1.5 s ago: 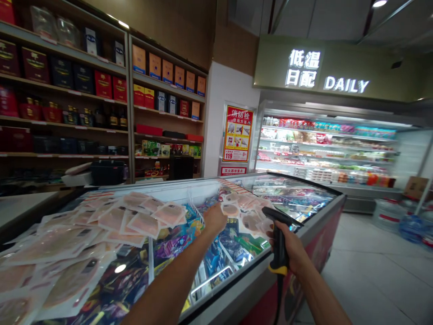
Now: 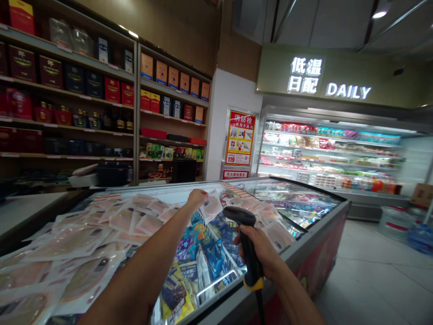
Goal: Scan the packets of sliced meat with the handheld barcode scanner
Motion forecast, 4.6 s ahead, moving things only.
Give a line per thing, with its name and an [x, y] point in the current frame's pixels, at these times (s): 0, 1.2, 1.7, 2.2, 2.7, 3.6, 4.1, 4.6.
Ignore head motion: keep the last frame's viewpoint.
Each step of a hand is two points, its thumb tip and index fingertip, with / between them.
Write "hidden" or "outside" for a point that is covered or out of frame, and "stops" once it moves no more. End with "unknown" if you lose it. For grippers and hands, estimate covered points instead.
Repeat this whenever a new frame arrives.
black and yellow barcode scanner: [248, 244] [251, 238] [244, 247] [245, 250] [256, 245] [269, 230] [250, 223] [232, 225]
sliced meat packet: [211, 207] [178, 218] [171, 218] [151, 221] [148, 218] stops
sliced meat packet: hidden hidden hidden hidden [235, 210] [225, 205] [221, 203] [202, 206]
left hand: [207, 197]/[207, 196] [179, 203]/[180, 204] [193, 217]/[191, 214] [166, 217]/[175, 215] [212, 222]/[210, 215] unknown
right hand: [241, 225]/[237, 232] [246, 221]/[242, 227] [237, 228]/[234, 235] [239, 230]/[235, 237] [250, 225]/[246, 231] [264, 213]/[261, 218] [248, 205]/[244, 213] [231, 208]/[226, 215]

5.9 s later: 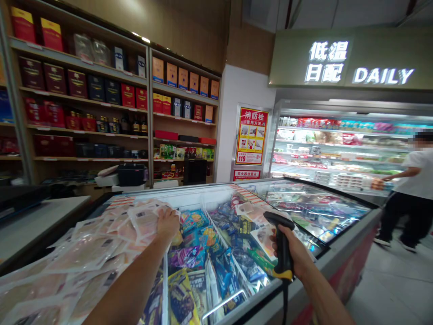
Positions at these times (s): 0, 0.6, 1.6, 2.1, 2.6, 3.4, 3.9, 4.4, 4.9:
black and yellow barcode scanner: [282, 243] [307, 244] [253, 243] [237, 247] [235, 248] [243, 243] [281, 242] [323, 258] [322, 258]
sliced meat packet: [164, 217] [166, 231] hidden hidden hidden hidden hidden hidden hidden
sliced meat packet: hidden [260, 231] [214, 213] [204, 216] [206, 215] [181, 228] stops
sliced meat packet with orange front: [268, 241] [268, 241] [268, 241] [268, 241] [268, 241] [268, 241] [268, 241] [268, 241] [288, 243]
left hand: [175, 219]/[179, 220] [258, 235]/[251, 225] [207, 200]/[208, 201] [196, 204]/[199, 205] [197, 204]/[201, 204] [178, 210]/[182, 210] [220, 219]/[221, 213] [277, 237]/[266, 229] [265, 235]/[262, 226]
right hand: [278, 227]/[275, 232] [303, 228]/[299, 234] [248, 224]/[244, 232] [233, 225]/[231, 232] [230, 226]/[227, 234] [237, 223]/[235, 230] [275, 225]/[274, 231] [315, 239]/[315, 244] [313, 238]/[312, 243]

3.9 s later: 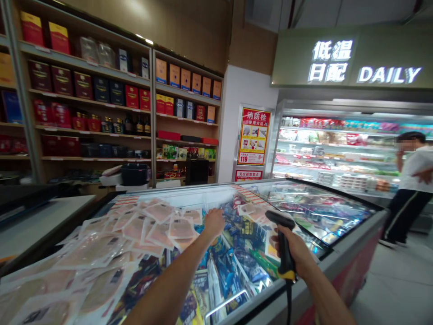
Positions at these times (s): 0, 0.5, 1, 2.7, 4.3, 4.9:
black and yellow barcode scanner: [284, 243] [326, 260] [325, 259] [271, 248] [321, 266] [272, 253]
sliced meat packet with orange front: [273, 244] [273, 244] [295, 242] [200, 211] [182, 215] [182, 215]
sliced meat packet: hidden hidden hidden hidden [265, 242] [238, 231]
left hand: [222, 219]/[224, 214] [279, 238]/[269, 230] [268, 236]/[264, 227] [194, 213]/[195, 216] [267, 247]/[264, 241] [235, 238]/[229, 219]
right hand: [278, 226]/[276, 231] [318, 240]/[318, 245] [316, 239]/[315, 244] [266, 231]/[264, 237] [313, 246]/[310, 251] [267, 235]/[265, 240]

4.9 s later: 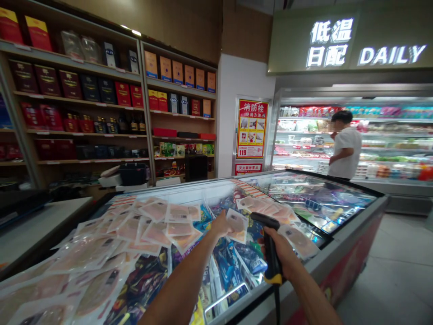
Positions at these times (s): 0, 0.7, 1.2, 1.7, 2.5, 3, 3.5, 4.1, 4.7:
black and yellow barcode scanner: [270, 246] [228, 240] [248, 232] [279, 231] [268, 226] [265, 234] [248, 236] [252, 232] [278, 231]
sliced meat packet: [236, 225] [196, 213] [178, 218] [178, 217] [178, 217] [178, 217] [178, 217] hidden hidden
sliced meat packet: hidden hidden hidden [248, 201] [239, 207] [235, 212] [209, 201] [196, 203] [185, 214]
left hand: [233, 233]/[227, 214] [192, 217]/[192, 210] [171, 218]/[168, 204] [222, 209]/[221, 196] [239, 217]/[238, 219] [231, 217]/[229, 213] [207, 204]/[206, 204] [191, 206]/[192, 205] [189, 207]/[187, 197]
right hand: [264, 228]/[262, 233] [224, 220]/[220, 227] [243, 216]/[240, 221] [273, 217]/[272, 221] [265, 214]/[262, 217] [261, 218]/[258, 223] [244, 219]/[241, 225] [248, 216]/[245, 222] [273, 217]/[272, 221]

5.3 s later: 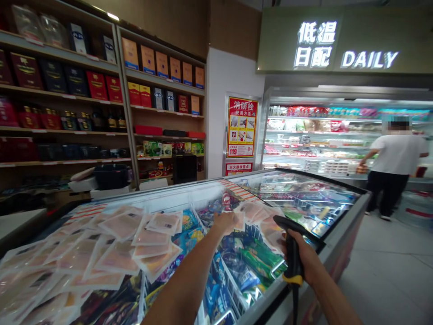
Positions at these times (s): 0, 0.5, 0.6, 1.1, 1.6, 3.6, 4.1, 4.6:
black and yellow barcode scanner: [292, 248] [278, 252] [272, 255] [247, 266] [242, 261] [315, 256] [280, 268] [260, 273]
sliced meat packet: [235, 220] [223, 229] [221, 221] [202, 213] [190, 211] [164, 222] stops
sliced meat packet: hidden hidden hidden hidden hidden [251, 222] [227, 235] [212, 234]
left hand: [235, 221]/[235, 218] [225, 227]/[221, 223] [220, 216]/[219, 218] [198, 209]/[199, 210] [187, 209]/[187, 210] [268, 230]/[260, 222] [220, 238]/[213, 225] [201, 232]/[202, 228]
right hand: [286, 231]/[284, 236] [271, 233]/[269, 238] [266, 234]/[263, 240] [243, 240]/[239, 248] [237, 238]/[233, 246] [307, 234]/[300, 237] [272, 243]/[267, 248] [254, 247]/[250, 252]

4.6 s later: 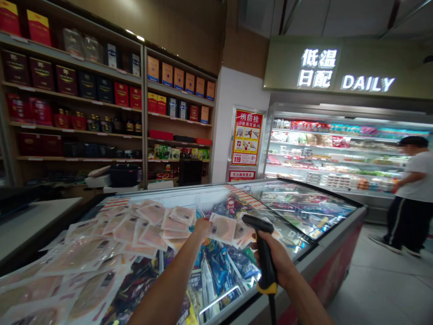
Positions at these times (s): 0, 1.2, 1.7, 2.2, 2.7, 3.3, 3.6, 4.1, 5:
black and yellow barcode scanner: [264, 251] [264, 242] [285, 247] [286, 251] [272, 254] [252, 258] [250, 261] [235, 241] [260, 240]
sliced meat packet: [222, 227] [185, 213] [147, 220] hidden hidden hidden hidden hidden hidden
sliced meat packet: hidden [235, 232] [235, 232] [235, 228] [224, 220] [204, 211] [202, 211] [205, 210] [171, 219]
left hand: [213, 225]/[214, 222] [182, 213]/[181, 211] [155, 212]/[152, 204] [234, 235]/[222, 221] [217, 221]/[218, 213] [198, 204]/[201, 199] [196, 205]/[200, 199] [200, 202]/[202, 197] [165, 209]/[173, 204]
right hand: [259, 232]/[256, 237] [260, 225]/[257, 230] [280, 231]/[277, 235] [280, 235]/[278, 240] [266, 236]/[263, 241] [247, 238]/[243, 246] [244, 239]/[241, 246] [230, 225]/[227, 229] [254, 225]/[253, 230]

